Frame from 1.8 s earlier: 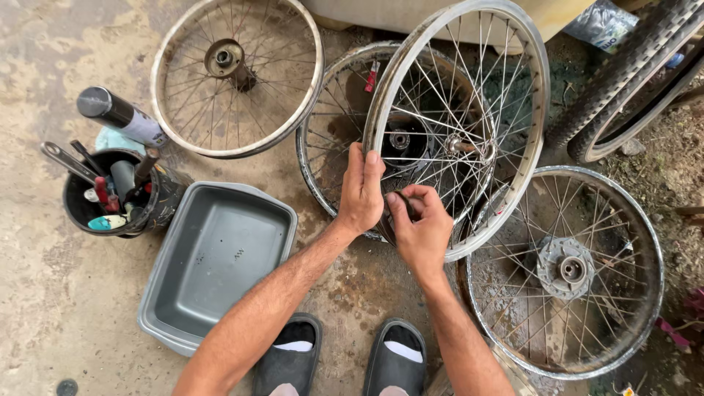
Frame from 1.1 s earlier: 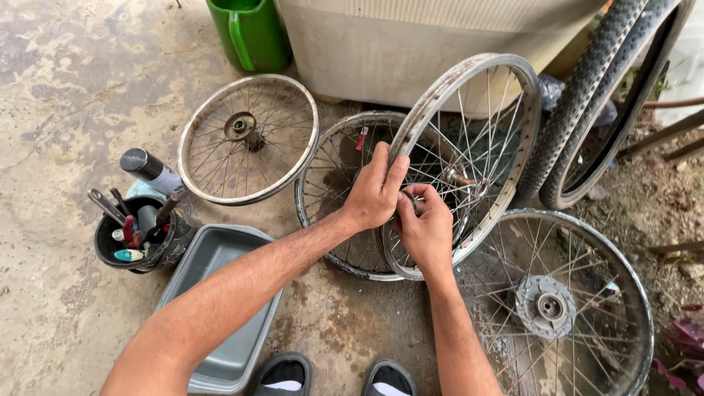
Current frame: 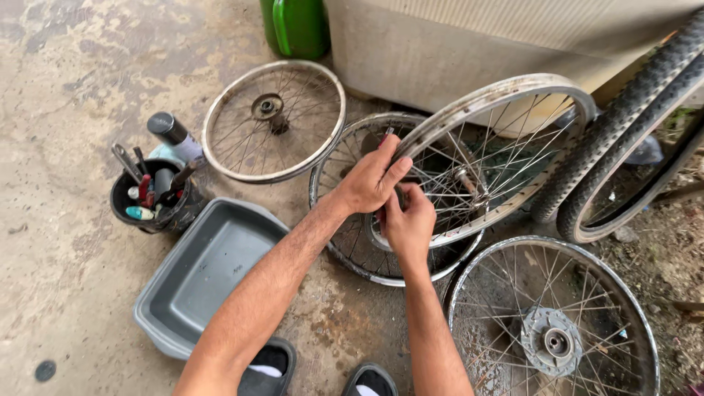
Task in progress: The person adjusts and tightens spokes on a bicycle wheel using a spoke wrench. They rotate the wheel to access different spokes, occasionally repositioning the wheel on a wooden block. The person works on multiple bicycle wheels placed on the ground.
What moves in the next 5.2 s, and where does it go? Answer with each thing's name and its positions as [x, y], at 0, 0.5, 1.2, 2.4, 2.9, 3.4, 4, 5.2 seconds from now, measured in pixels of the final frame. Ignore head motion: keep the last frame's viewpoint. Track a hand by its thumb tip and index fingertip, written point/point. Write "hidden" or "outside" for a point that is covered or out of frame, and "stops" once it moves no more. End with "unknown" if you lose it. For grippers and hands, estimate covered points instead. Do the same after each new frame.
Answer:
silver spoked bicycle wheel: [480, 167] [456, 170] [455, 167] [437, 166] [447, 166] [442, 165] [441, 168] [436, 163]
small dark abrasive pad: [400, 199] [386, 223] [364, 219] [391, 217] [367, 205] [364, 207] [366, 215] [362, 218]
left hand: [408, 162]/[400, 160] [360, 177]/[360, 176] [359, 180]/[361, 181] [353, 179]/[356, 183] [353, 189]/[354, 185] stops
right hand: [387, 189]/[386, 194] [377, 219]/[382, 216] [363, 213]/[369, 211] [384, 209]/[387, 203] [360, 199]/[364, 194] [355, 200]/[355, 200] [356, 202]/[360, 199] [356, 214]/[355, 210]

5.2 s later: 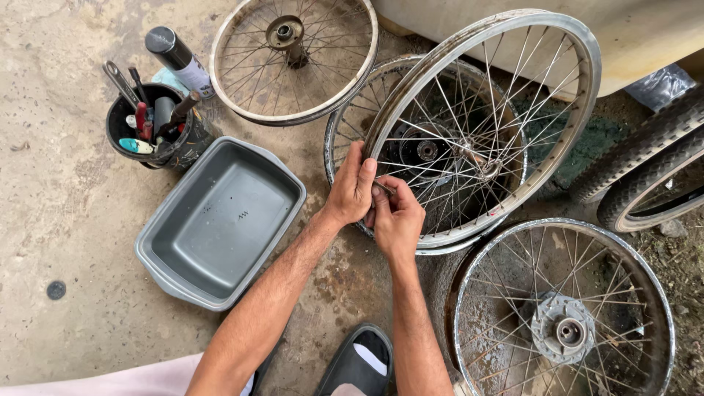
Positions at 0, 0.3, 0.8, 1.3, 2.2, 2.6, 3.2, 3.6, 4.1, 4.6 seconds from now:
silver spoked bicycle wheel: [481, 136] [486, 137] [490, 137] [501, 140] [501, 142] [509, 143] [446, 153] [454, 109] [435, 24] [394, 8]
small dark abrasive pad: [383, 191] [389, 181] [398, 178] [394, 180] [386, 181] [391, 199] [383, 198] [361, 193] hidden hidden
left hand: [371, 160]/[376, 154] [374, 161]/[377, 156] [375, 167]/[377, 163] [377, 172]/[374, 171] [374, 176]/[379, 160] [381, 173]/[384, 157] [423, 82]/[408, 100] [394, 63]/[382, 91] [280, 115]/[286, 133] [249, 125]/[260, 143]
right hand: [376, 187]/[376, 182] [383, 179]/[389, 177] [390, 176]/[388, 177] [387, 177]/[387, 176] [380, 188]/[378, 179] [384, 199]/[385, 188] [374, 201]/[377, 191] [358, 196]/[357, 185] [372, 170]/[364, 151] [338, 167]/[326, 152]

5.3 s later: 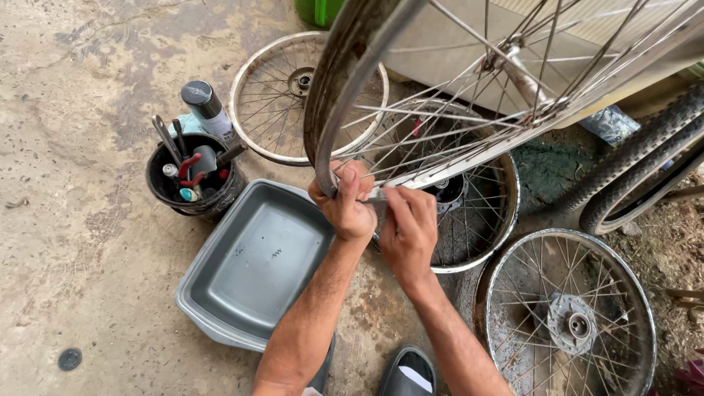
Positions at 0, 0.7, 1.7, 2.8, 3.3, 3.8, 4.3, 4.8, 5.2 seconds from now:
silver spoked bicycle wheel: [512, 61] [489, 55] [513, 70] [502, 80] [605, 76] outside outside [598, 310] [590, 306]
small dark abrasive pad: hidden hidden hidden [402, 195] [556, 212] outside outside [600, 358] [598, 356]
left hand: [348, 170]/[351, 192] [335, 172]/[333, 192] [362, 189]/[364, 197] [373, 171]/[378, 188] [432, 131]/[434, 155] [564, 181]/[543, 213] [617, 278]/[594, 287] [533, 283]/[518, 291] [524, 291]/[511, 300]
right hand: [395, 204]/[391, 191] [397, 200]/[387, 191] [389, 198]/[389, 189] [399, 193]/[402, 188] [540, 209]/[554, 203] [696, 277]/outside [702, 372]/outside [590, 347]/[594, 348] [586, 349]/[592, 349]

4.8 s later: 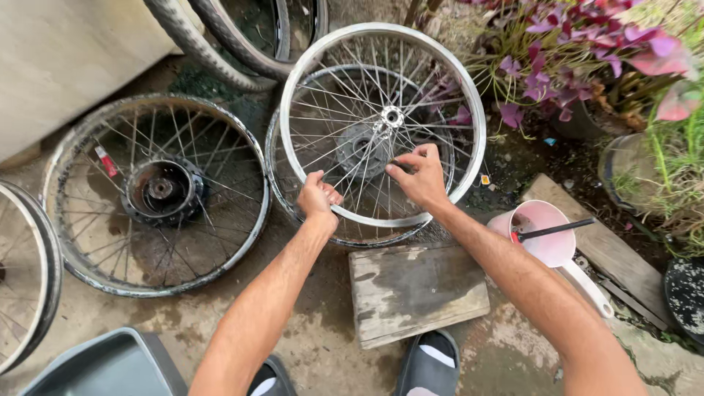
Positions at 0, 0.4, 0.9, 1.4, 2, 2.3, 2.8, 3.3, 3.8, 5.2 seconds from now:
silver spoked bicycle wheel: [383, 123] [382, 123] [382, 118] [382, 118] [388, 132] [378, 150] [389, 142] [397, 139] stops
small dark abrasive pad: [403, 166] [406, 162] [441, 171] [485, 202] [533, 235] [434, 242] [356, 215] [360, 217] hidden [387, 208]
left hand: [319, 170]/[316, 190] [328, 178]/[328, 195] [327, 171]/[295, 175] [464, 227]/[456, 215] [385, 185]/[385, 163] [362, 190]/[352, 154] [354, 194]/[335, 169] [356, 189]/[335, 166] [360, 189]/[338, 164] [362, 189]/[338, 173]
right hand: [389, 169]/[396, 163] [394, 168]/[400, 160] [431, 175]/[433, 170] [517, 229]/[514, 228] [538, 240]/[523, 235] [429, 250]/[423, 239] [355, 217]/[358, 211] [363, 214]/[362, 212] [363, 212]/[365, 211] [380, 212]/[384, 206]

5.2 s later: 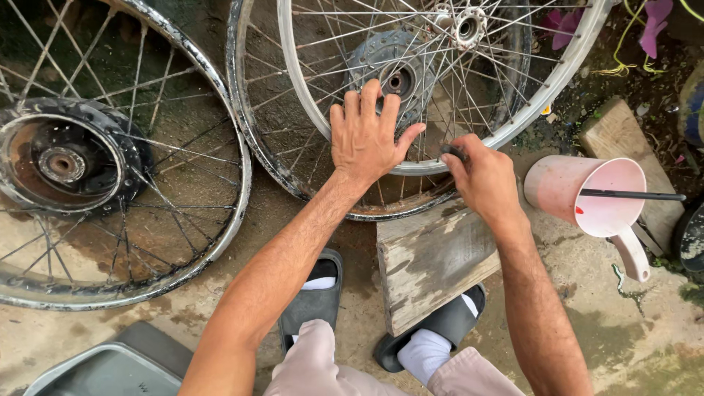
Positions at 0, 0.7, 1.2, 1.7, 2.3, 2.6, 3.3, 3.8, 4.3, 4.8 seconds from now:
silver spoked bicycle wheel: [451, 27] [453, 29] [451, 26] [454, 20] [456, 17] [453, 22] [452, 21] [432, 16] stops
small dark abrasive pad: [453, 153] [428, 159] hidden hidden [426, 145] [426, 146] [427, 150] [424, 154] [421, 158] [418, 162]
left hand: [423, 128]/[389, 103] [427, 127]/[391, 105] [428, 125]/[391, 106] [430, 125]/[391, 105] [429, 125]/[393, 105] [429, 125]/[395, 101] [431, 124]/[393, 100] [427, 122]/[380, 76] stops
right hand: [443, 157]/[447, 148] [428, 160]/[426, 151] [440, 174]/[429, 161] [432, 174]/[425, 160] [431, 147]/[430, 137] [435, 121]/[431, 112] [433, 149]/[430, 138] [411, 158]/[410, 155] [411, 157]/[408, 158] [421, 161]/[419, 156]

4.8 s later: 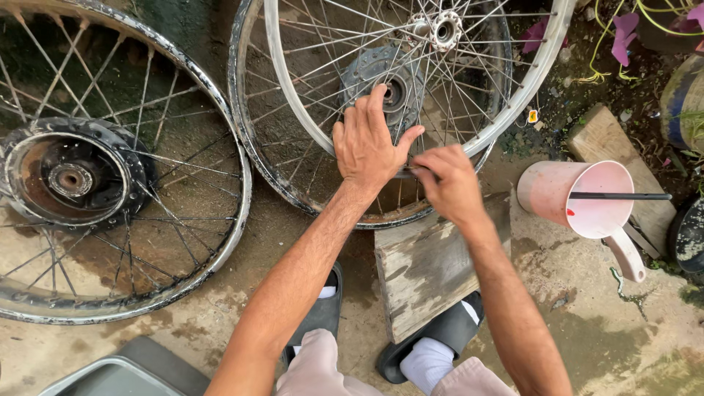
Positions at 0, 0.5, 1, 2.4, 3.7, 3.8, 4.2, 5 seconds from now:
left hand: [423, 130]/[379, 85] [426, 130]/[383, 86] [427, 131]/[382, 86] [431, 135]/[382, 116] stops
right hand: [419, 167]/[416, 162] [417, 164]/[410, 160] [425, 173]/[419, 162] [416, 176]/[408, 164] [408, 161]/[412, 164] [409, 163]/[413, 162] [404, 162]/[407, 160] [406, 170]/[406, 164]

